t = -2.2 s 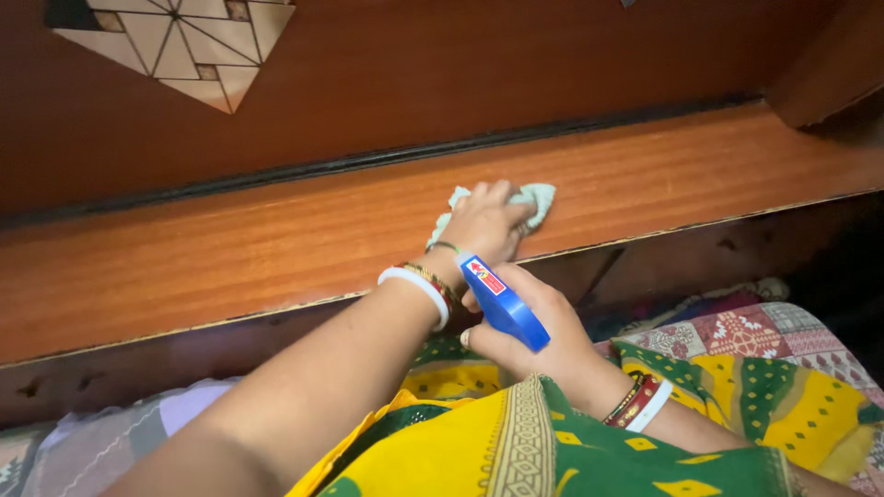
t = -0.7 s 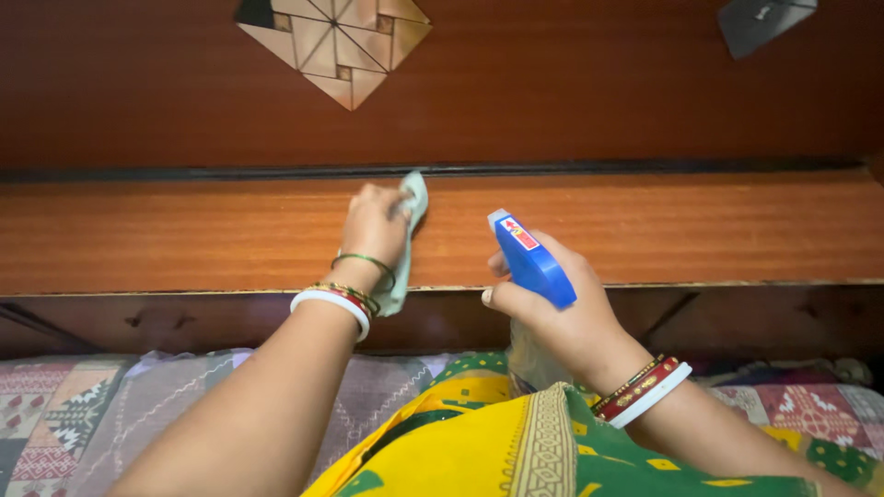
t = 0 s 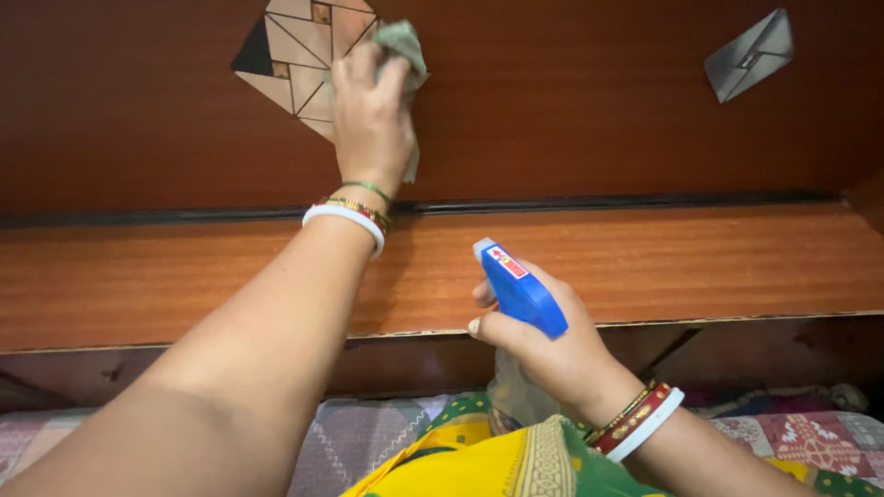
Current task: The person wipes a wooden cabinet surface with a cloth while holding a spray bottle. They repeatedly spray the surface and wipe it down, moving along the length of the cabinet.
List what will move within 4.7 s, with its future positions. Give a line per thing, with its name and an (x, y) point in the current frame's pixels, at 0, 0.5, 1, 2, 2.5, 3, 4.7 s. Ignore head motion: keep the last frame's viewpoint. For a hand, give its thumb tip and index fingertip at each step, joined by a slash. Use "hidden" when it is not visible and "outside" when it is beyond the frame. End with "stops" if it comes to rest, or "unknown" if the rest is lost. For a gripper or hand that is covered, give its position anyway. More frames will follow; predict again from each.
light green cloth: (403, 62) (352, 59) (355, 87) (360, 133) (386, 101) (413, 102) (280, 96)
spray bottle with blue trigger head: (522, 324) (519, 334) (497, 328) (503, 331) (513, 329) (520, 329) (494, 329)
left hand: (384, 88)/(395, 52) (335, 74)/(341, 39) unknown
right hand: (484, 325)/(478, 277) (478, 334)/(477, 299) (459, 326)/(455, 288) (466, 320)/(463, 293) (477, 314)/(474, 291) (485, 315)/(481, 292) (458, 321)/(456, 295)

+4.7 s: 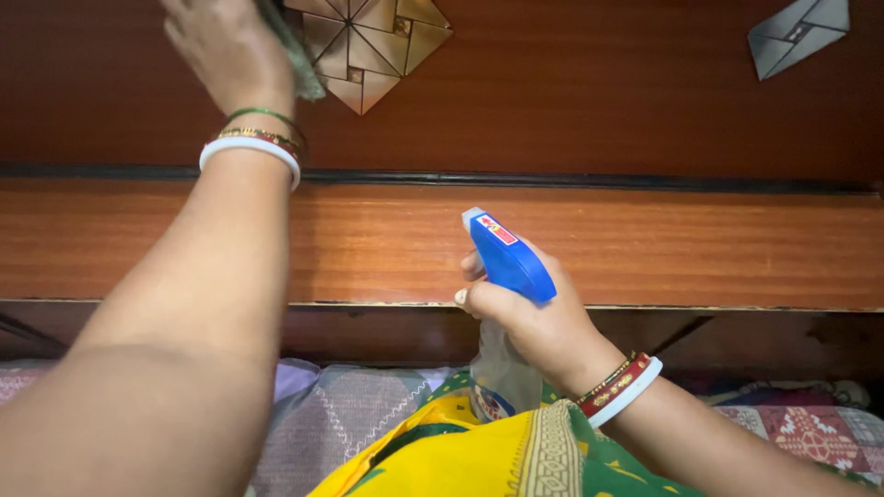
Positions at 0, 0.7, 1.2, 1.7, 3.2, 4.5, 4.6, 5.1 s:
light green cloth: (293, 52) (399, 164) (291, 82) outside hidden (361, 121) (392, 145) (318, 178)
spray bottle with blue trigger head: (507, 306) (534, 333) (521, 316) (521, 302) (504, 305) (536, 315) (538, 314) (523, 308)
left hand: (236, 1)/outside (370, 157)/(357, 122) unknown
right hand: (471, 296)/(469, 270) (491, 319)/(493, 282) (482, 305)/(482, 272) (485, 288)/(479, 257) (464, 291)/(464, 264) (506, 285)/(507, 247) (507, 283)/(505, 249) (495, 279)/(496, 226)

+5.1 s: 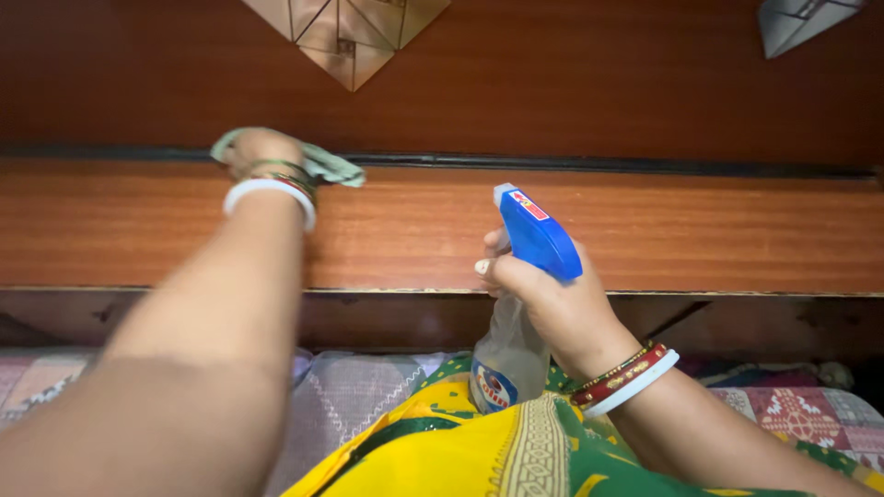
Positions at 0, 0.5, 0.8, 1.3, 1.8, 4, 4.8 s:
light green cloth: (307, 159) (304, 156) (445, 167) (534, 180) (397, 193) hidden (189, 53)
spray bottle with blue trigger head: (522, 295) (546, 299) (560, 303) (605, 315) (554, 305) (536, 280) (542, 287)
left hand: (287, 135)/(284, 142) (325, 137)/(316, 143) (415, 154)/(404, 160) (503, 168)/(492, 169) (357, 128)/(363, 126) unknown
right hand: (494, 265)/(495, 210) (521, 266)/(523, 209) (532, 272)/(528, 237) (581, 282)/(575, 259) (526, 278)/(521, 251) (513, 252)/(516, 196) (514, 259)/(514, 205)

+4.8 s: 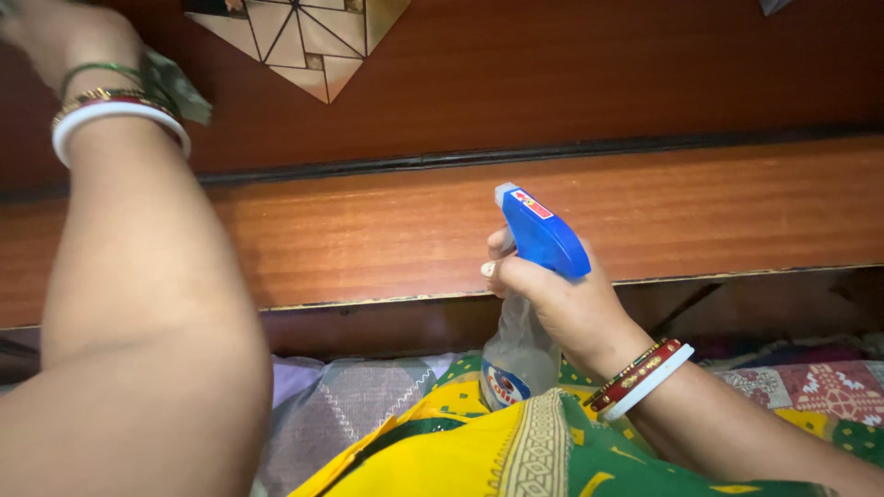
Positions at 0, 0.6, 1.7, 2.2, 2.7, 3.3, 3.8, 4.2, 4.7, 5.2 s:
light green cloth: (171, 86) (348, 173) (454, 251) (454, 251) (454, 251) (450, 208) (347, 328) (381, 376) (466, 354) (494, 344)
spray bottle with blue trigger head: (530, 293) (561, 322) (664, 468) outside (557, 481) (598, 417) (610, 430) (623, 431) (612, 415) (613, 417)
purple and green checked pillow: (325, 414) (325, 414) outside outside outside outside outside hidden hidden hidden
left hand: (82, 0)/outside (325, 153)/(313, 164) outside outside unknown
right hand: (497, 268)/(497, 209) (527, 297)/(525, 231) (606, 452)/(596, 393) (582, 470)/(569, 422) (506, 439)/(493, 399) (572, 380)/(575, 296) (553, 434)/(533, 391) (581, 456)/(587, 452) (601, 451)/(610, 422) (596, 450)/(607, 411)

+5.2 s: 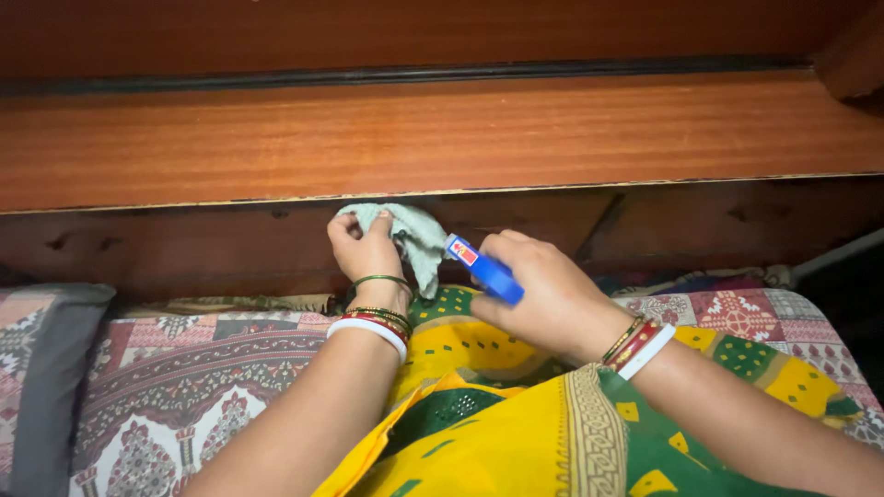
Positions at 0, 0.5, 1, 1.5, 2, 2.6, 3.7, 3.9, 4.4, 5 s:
light green cloth: (407, 237) (402, 266) (429, 243) (470, 257) (575, 232) (580, 263) (576, 233) (566, 240) (484, 233) (566, 224)
spray bottle with blue trigger head: (492, 279) (495, 289) (541, 255) (595, 271) (655, 274) (698, 293) (713, 294) (690, 291) (654, 296) (657, 295)
left hand: (385, 217)/(360, 215) (367, 248)/(358, 249) (407, 224)/(387, 224) (455, 236)/(447, 233) (549, 217)/(547, 216) (554, 243)/(550, 246) (537, 213)/(531, 213) (531, 226)/(526, 225) (450, 213)/(448, 206) (524, 208)/(519, 211)
right hand: (475, 305)/(489, 276) (479, 312)/(490, 275) (519, 282)/(541, 277) (572, 298)/(593, 292) (615, 293)/(635, 280) (654, 309)/(677, 289) (664, 306)/(677, 283) (640, 300)/(650, 275) (607, 295)/(611, 273) (606, 290)/(612, 268)

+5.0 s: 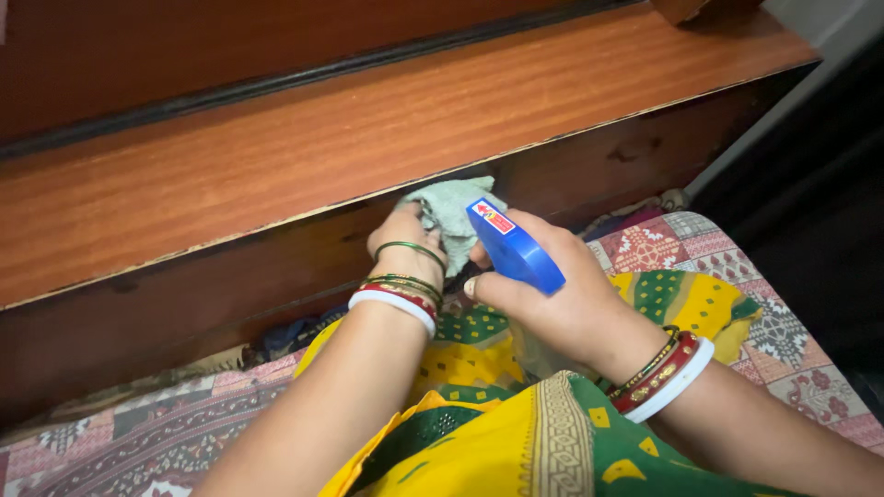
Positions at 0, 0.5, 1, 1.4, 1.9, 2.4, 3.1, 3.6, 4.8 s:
light green cloth: (449, 214) (363, 242) (404, 233) (303, 273) (398, 253) (432, 262) (364, 245) (405, 232) (399, 267)
spray bottle with blue trigger head: (528, 279) (524, 285) (493, 295) (476, 284) (509, 284) (518, 282) (522, 282) (514, 284) (526, 279)
left hand: (413, 203)/(410, 207) (323, 231)/(323, 231) (362, 217)/(358, 218) (277, 265)/(276, 257) (361, 223)/(355, 230) (403, 221)/(396, 231) (366, 267)/(367, 247) (399, 260)/(403, 229) (371, 256)/(379, 250)
right hand: (476, 288)/(481, 260) (468, 286)/(474, 264) (442, 295)/(444, 270) (425, 291)/(433, 266) (462, 278)/(462, 258) (471, 278)/(469, 255) (473, 278)/(474, 256) (468, 282)/(468, 259) (486, 275)/(482, 251)

